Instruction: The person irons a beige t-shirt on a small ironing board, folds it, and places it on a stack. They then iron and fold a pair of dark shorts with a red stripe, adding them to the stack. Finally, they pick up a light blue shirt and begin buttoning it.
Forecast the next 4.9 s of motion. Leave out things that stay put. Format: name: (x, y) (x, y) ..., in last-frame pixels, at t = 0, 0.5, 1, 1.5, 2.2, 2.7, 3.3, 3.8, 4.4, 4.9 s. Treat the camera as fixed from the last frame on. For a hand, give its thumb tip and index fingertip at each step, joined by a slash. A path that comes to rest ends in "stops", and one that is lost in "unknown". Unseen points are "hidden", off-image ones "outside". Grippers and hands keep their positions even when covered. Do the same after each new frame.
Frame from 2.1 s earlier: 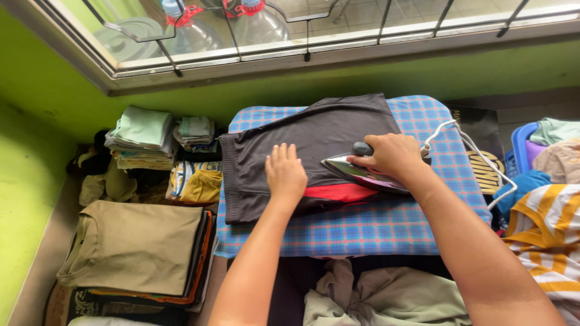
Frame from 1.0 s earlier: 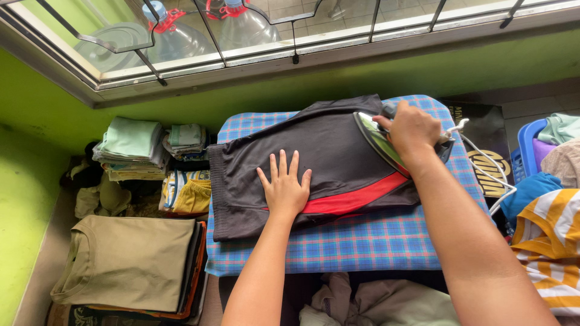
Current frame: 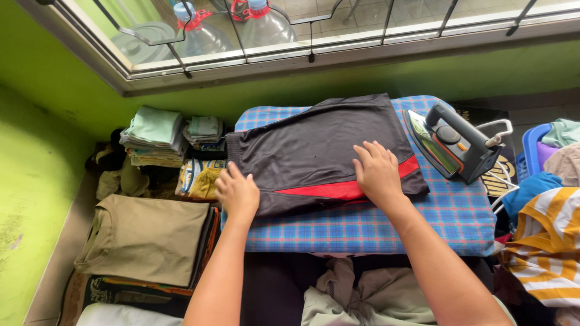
dark shorts with red stripe: (326, 156) (319, 156) (320, 156) (320, 173) (318, 181) stops
gray corded clothes iron: (451, 143) (451, 143) (451, 143) (451, 143) (451, 143) (451, 143) (424, 128) (346, 134) (360, 119) (356, 116)
left hand: (252, 175)/(231, 164) (244, 186)/(227, 192) (243, 183)/(226, 186) (231, 199)/(211, 187) (335, 135)/(336, 114) (339, 141)/(333, 114) (299, 134)/(291, 120) (279, 136)/(274, 132) stops
right hand: (355, 162)/(358, 147) (394, 170)/(405, 161) (404, 169)/(420, 170) (401, 195)/(419, 195) (368, 122)/(361, 111) (402, 109)/(406, 88) (409, 106)/(431, 102) (324, 133)/(338, 119) (337, 113)/(355, 101) (332, 106)/(350, 96)

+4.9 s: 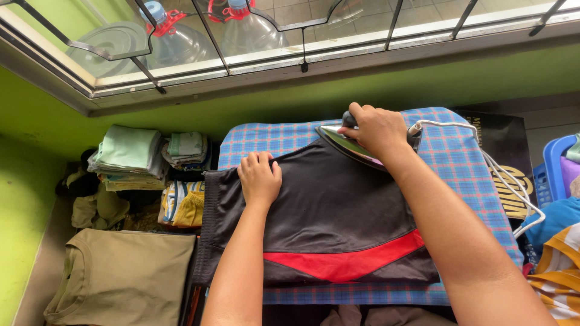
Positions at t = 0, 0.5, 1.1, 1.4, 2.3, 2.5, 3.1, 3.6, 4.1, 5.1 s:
dark shorts with red stripe: (319, 213) (319, 213) (316, 199) (323, 202) (356, 197) (358, 204) (358, 194) (357, 201) (339, 182) (333, 171)
gray corded clothes iron: (367, 142) (439, 154) (461, 155) stops
left hand: (275, 164)/(269, 160) (281, 163)/(269, 158) (224, 212)/(209, 218) (224, 231)/(221, 230) (354, 197)/(354, 181) (322, 201)/(322, 187) (306, 186)/(295, 182) (311, 150)/(306, 154) (296, 149)/(278, 131) (375, 232)/(372, 211)
right hand: (337, 130)/(358, 117) (411, 129)/(437, 122) (340, 183)/(360, 152) (282, 227)/(290, 199) (360, 193)/(355, 188) (364, 202)/(360, 188) (391, 189)/(420, 178) (386, 154)/(402, 138) (360, 125)/(358, 107) (339, 136)/(347, 119)

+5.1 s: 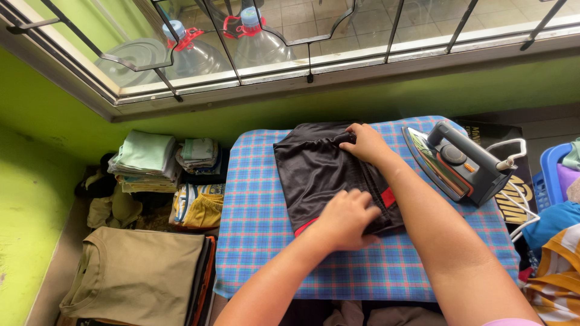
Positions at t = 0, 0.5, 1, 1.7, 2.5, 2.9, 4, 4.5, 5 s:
gray corded clothes iron: (457, 163) (457, 163) (457, 163) (457, 163) (451, 161) (375, 167) (324, 170) (323, 171) (358, 201)
left hand: (373, 235)/(370, 214) (387, 223)/(391, 203) (340, 201)/(332, 179) (368, 215)/(351, 183) (400, 187)/(378, 157) (319, 209)/(319, 200) (320, 219)/(292, 198) stops
right hand: (341, 145)/(349, 128) (348, 138)/(349, 121) (343, 191)/(342, 168) (375, 178)/(376, 154) (449, 145)/(445, 118) (364, 152)/(379, 136) (302, 161)/(315, 147) (299, 160)/(314, 146) (337, 185)/(353, 173)

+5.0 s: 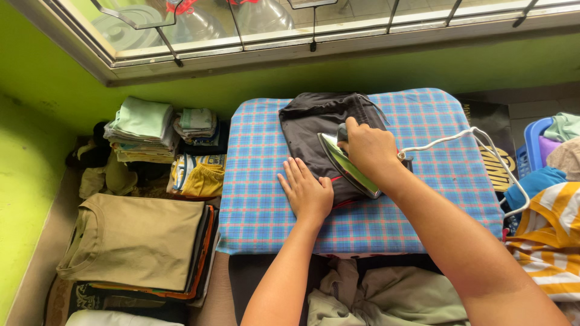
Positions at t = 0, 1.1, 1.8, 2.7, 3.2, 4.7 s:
gray corded clothes iron: (358, 161) (404, 165) (445, 151) (504, 122) (497, 130) (493, 138)
left hand: (321, 178)/(294, 159) (329, 173)/(308, 148) (403, 166)/(393, 135) (475, 167)/(468, 143) (477, 167)/(467, 143) (492, 163)/(495, 153)
right hand: (339, 145)/(354, 133) (389, 146)/(410, 135) (433, 130)/(453, 119) (513, 119)/(532, 122) (509, 132)/(521, 137) (501, 147)/(515, 151)

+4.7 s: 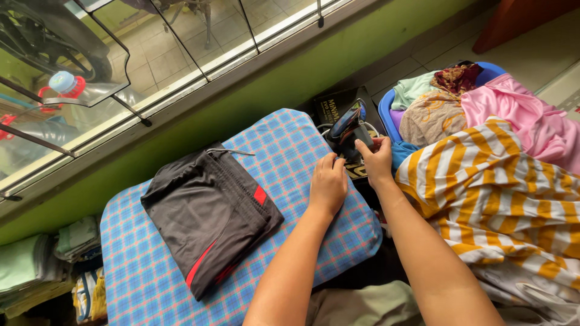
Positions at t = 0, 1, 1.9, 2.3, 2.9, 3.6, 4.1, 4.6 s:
left hand: (344, 170)/(343, 160) (180, 243)/(155, 251) (165, 256)/(161, 257) outside outside outside outside (109, 308)/(102, 301)
right hand: (357, 142)/(370, 139) (236, 205)/(259, 178) (221, 213)/(224, 177) (88, 322)/(80, 302) outside outside outside (131, 262)/(128, 251)

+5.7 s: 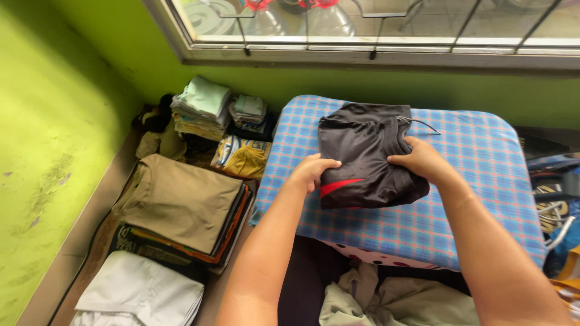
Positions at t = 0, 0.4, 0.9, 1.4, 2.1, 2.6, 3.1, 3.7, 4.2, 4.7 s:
dark shorts with red stripe: (370, 156) (282, 170) (130, 176) (179, 209) (180, 208) (184, 208) (171, 203) (171, 203) (171, 203) hidden
left hand: (338, 162)/(327, 157) (234, 168)/(248, 171) (80, 206)/(81, 192) (165, 234)/(167, 241) (179, 235)/(182, 238) (187, 237)/(188, 241) (205, 216)/(186, 204) (218, 188)/(189, 173) (394, 142)/(384, 113) outside
right hand: (388, 159)/(403, 138) (286, 138)/(287, 139) (140, 148)/(141, 135) (208, 193)/(218, 173) (219, 192)/(220, 173) (226, 191)/(224, 172) (216, 206)/(202, 192) (223, 165)/(221, 144) (437, 119)/(452, 98) outside

